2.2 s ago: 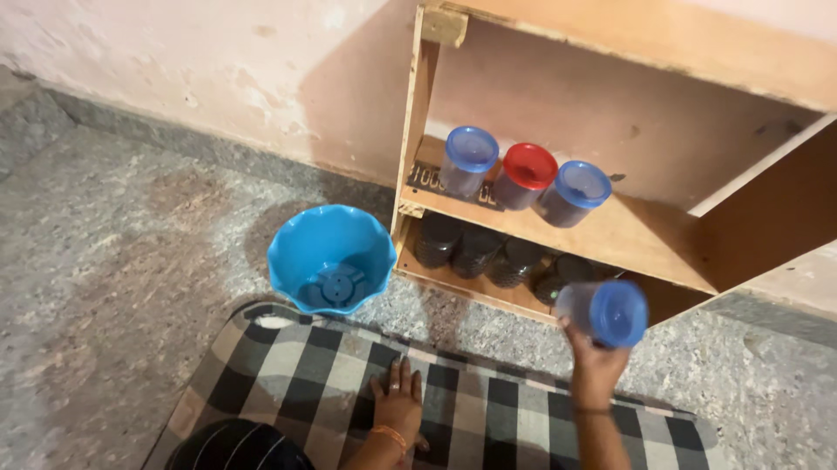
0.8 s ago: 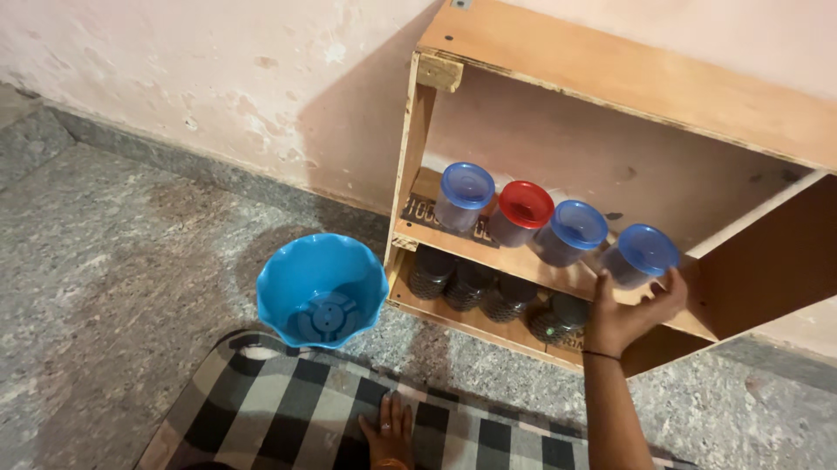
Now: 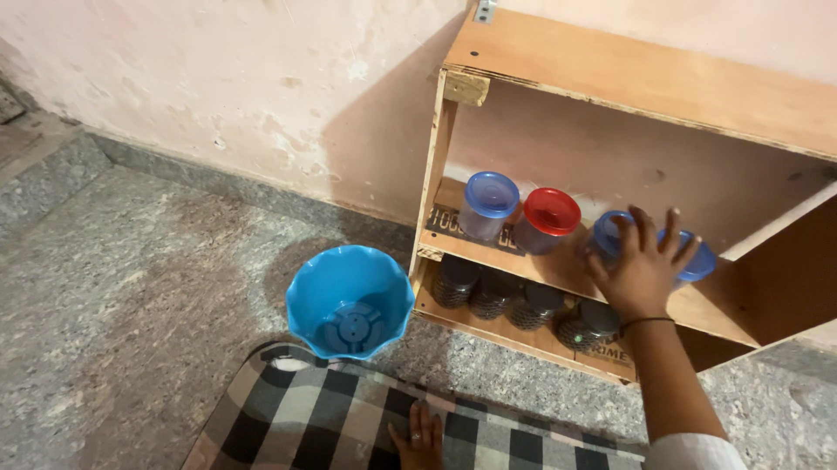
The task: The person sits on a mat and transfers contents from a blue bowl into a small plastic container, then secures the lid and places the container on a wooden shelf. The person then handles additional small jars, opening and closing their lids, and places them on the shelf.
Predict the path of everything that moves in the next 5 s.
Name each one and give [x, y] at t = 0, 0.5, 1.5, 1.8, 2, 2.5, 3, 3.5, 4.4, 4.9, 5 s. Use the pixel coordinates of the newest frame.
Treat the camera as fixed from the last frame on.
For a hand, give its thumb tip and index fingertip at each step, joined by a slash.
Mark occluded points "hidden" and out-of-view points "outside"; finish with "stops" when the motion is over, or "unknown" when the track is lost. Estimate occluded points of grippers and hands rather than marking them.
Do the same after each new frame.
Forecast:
clear container with blue lid: [607, 239] [622, 248] stops
clear container with red lid: [545, 221] [541, 215] [560, 230] stops
clear container with blue lid: [487, 206] [487, 206] [484, 201] [502, 215] stops
smoky textured jar: [587, 326] [587, 326] [587, 326] [587, 326] [587, 326] [587, 326] [598, 332] [575, 348] outside [467, 469] [459, 453]
round dark jar lid: [599, 317] [599, 317] [599, 317] [599, 317] [599, 317] [599, 317] [609, 321] [586, 340] [481, 469] [472, 462] [470, 447]
left hand: [442, 447]/[439, 417] [440, 415]/[440, 405] [440, 410]/[435, 406] [448, 426]/[444, 404] outside/[446, 426] outside/[448, 423] outside/[454, 424] [453, 452]/[455, 416] outside/[475, 437] outside/[471, 437] outside/[465, 419]
right hand: [588, 255]/[614, 221] [530, 229]/[562, 192] [479, 219]/[496, 183] [520, 279]/[536, 254] [575, 408]/[577, 405] [523, 450]/[525, 443] [599, 341]/[620, 327] [565, 354]/[601, 319] [476, 457]/[492, 434] outside/[471, 451] outside/[479, 450]

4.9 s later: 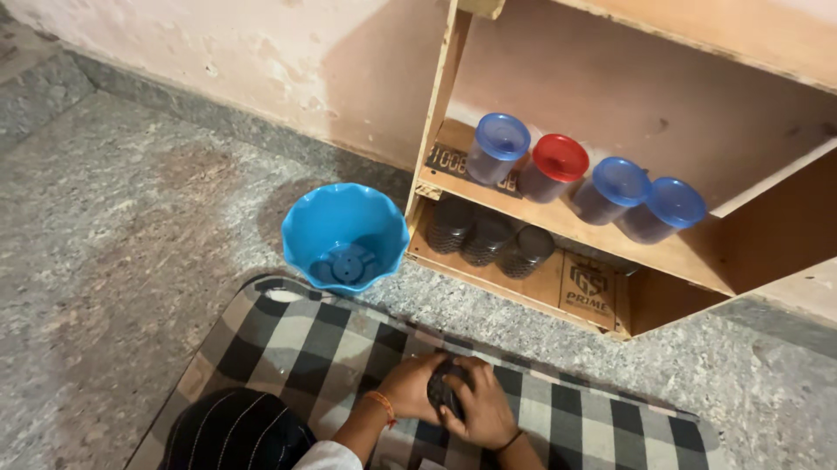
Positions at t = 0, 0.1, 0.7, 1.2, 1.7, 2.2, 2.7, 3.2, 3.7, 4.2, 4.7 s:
smoky textured jar: [445, 388] [438, 375] [439, 352] [414, 345] stops
smoky textured jar: [526, 252] [526, 252] [526, 252] [520, 242] [533, 286] [503, 377] [504, 403] [526, 392] [501, 371] [493, 357] [494, 363]
round dark jar lid: [449, 386] [447, 373] [470, 410] stops
round dark jar lid: [535, 242] [535, 242] [535, 242] [528, 234] [561, 288] [534, 373] [516, 398] [570, 393] [562, 388] [549, 384] [540, 394]
small green spoon: hidden hidden [441, 358] [415, 350] stops
left hand: [444, 415]/[448, 366] [448, 402]/[443, 350] [450, 377]/[426, 320] [434, 378]/[377, 330] [429, 382]/[370, 356] [493, 456]/[470, 384] [490, 413]/[477, 366] [487, 419]/[512, 351] [496, 406]/[477, 353] [489, 388]/[461, 335] [485, 425]/[446, 366]
right hand: [441, 409]/[448, 376] [449, 407]/[455, 376] [495, 367]/[489, 361] [507, 254]/[544, 227] [543, 295]/[560, 282] [515, 362]/[531, 347] [493, 395]/[520, 363] [579, 402]/[574, 360] [586, 376]/[567, 366] [572, 372]/[557, 363] [562, 376]/[545, 372]

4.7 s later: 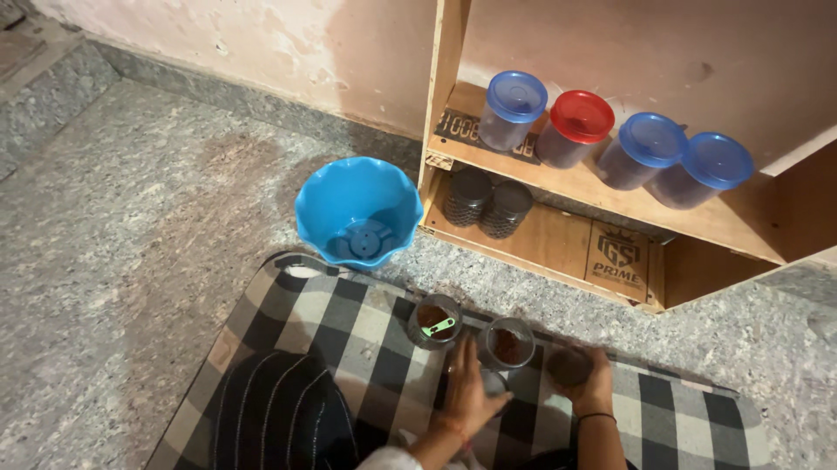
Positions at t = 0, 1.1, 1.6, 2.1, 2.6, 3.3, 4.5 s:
smoky textured jar: [434, 322] [451, 331] [452, 325] [463, 313] [466, 316] [473, 315] [464, 316]
small green spoon: [438, 326] [455, 324] [447, 324] hidden hidden [488, 323] [530, 340]
left hand: [511, 396]/[470, 337] [467, 345]/[434, 300] [467, 342]/[435, 297] [471, 334]/[451, 281] [463, 343]/[469, 283] [468, 344]/[472, 282] [463, 346]/[460, 285]
right hand: [594, 347]/[575, 344] [480, 349]/[469, 341] [484, 352]/[462, 334] [484, 324]/[471, 302] [487, 334]/[487, 325] [502, 316]/[501, 330] [553, 362]/[548, 352]

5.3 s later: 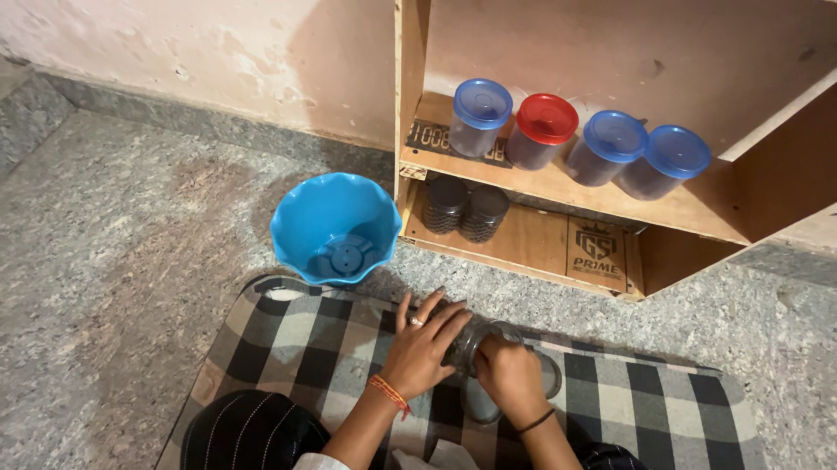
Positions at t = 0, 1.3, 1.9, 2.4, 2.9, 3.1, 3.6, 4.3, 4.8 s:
smoky textured jar: [458, 337] [443, 322] [446, 326] [445, 311] [432, 305] [422, 306] [455, 326] [468, 351] [468, 354]
round dark jar lid: [548, 375] [548, 375] [548, 375] [536, 375] [545, 359] [582, 353] [568, 355] [474, 365] [464, 362]
small green spoon: hidden [519, 337] [518, 336] [455, 318] [420, 294] [414, 314] [450, 313] hidden hidden
left hand: [455, 371]/[467, 315] [446, 354]/[435, 292] [445, 357]/[438, 295] [454, 343]/[421, 290] [452, 335]/[412, 289] [438, 321]/[405, 290] [467, 354]/[432, 293] [465, 381]/[465, 321] [465, 381]/[464, 320]
right hand: [478, 350]/[483, 352] [533, 359]/[536, 351] [532, 353]/[538, 348] [537, 380]/[550, 336] [530, 369]/[561, 329] [556, 344]/[601, 324] [567, 357]/[587, 346] [482, 384]/[518, 328] [480, 389]/[509, 332]

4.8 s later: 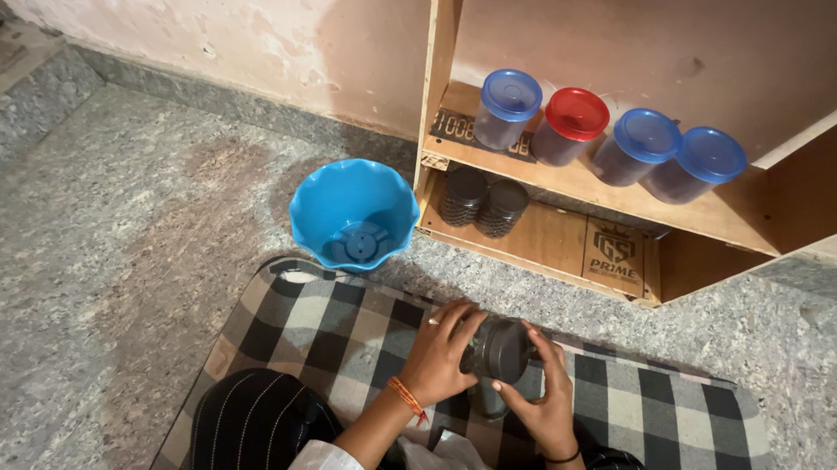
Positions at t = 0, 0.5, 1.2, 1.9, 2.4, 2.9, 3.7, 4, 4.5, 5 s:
smoky textured jar: [485, 347] [488, 351] [485, 353] [500, 383] [492, 360] [489, 378] [498, 372] [499, 369] [498, 369] [488, 376]
round dark jar lid: [507, 351] [512, 353] [507, 355] [528, 375] [531, 351] [531, 376] [537, 375] [544, 374] [540, 370] [530, 376]
left hand: [480, 374]/[483, 312] [475, 380]/[486, 315] [470, 381]/[484, 320] [489, 419]/[510, 351] [473, 332]/[477, 323] [482, 345]/[478, 349] [489, 349]/[485, 335] [490, 362]/[481, 335] [481, 341]/[485, 333] [473, 332]/[497, 356]
right hand: [495, 382]/[529, 328] [495, 383]/[536, 326] [492, 386]/[514, 335] [534, 413]/[523, 337] [538, 379]/[536, 324] [525, 395]/[525, 346] [535, 387]/[537, 351] [548, 380]/[542, 359] [535, 392]/[548, 335] [515, 422]/[583, 336]

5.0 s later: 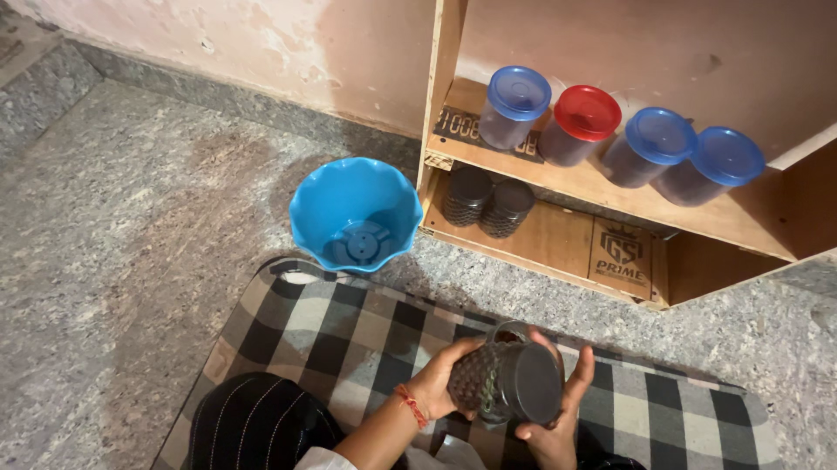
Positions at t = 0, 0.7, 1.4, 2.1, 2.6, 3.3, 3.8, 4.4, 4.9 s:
smoky textured jar: [490, 381] [494, 375] [508, 383] [497, 364] [611, 349] [559, 337] [564, 289] [562, 235] [560, 233]
smoky textured jar: [510, 333] [510, 333] [510, 333] [510, 333] [510, 333] [484, 344] [479, 331] stops
round dark jar lid: [534, 383] [535, 377] [521, 373] [500, 345] [651, 341] [586, 331] [586, 282] [573, 226] [570, 222]
left hand: [475, 337]/[499, 361] [468, 337]/[493, 351] [514, 429]/[512, 345] [512, 395]/[488, 316] [505, 391]/[488, 319] [484, 378]/[469, 315] [479, 369]/[460, 310] stops
right hand: [518, 430]/[588, 343] [515, 402]/[565, 338] [514, 408]/[553, 329] [478, 426]/[535, 333] [588, 356]/[645, 361] [529, 341]/[585, 337] [536, 292]/[585, 288] [538, 249]/[580, 229] [542, 252]/[597, 236]

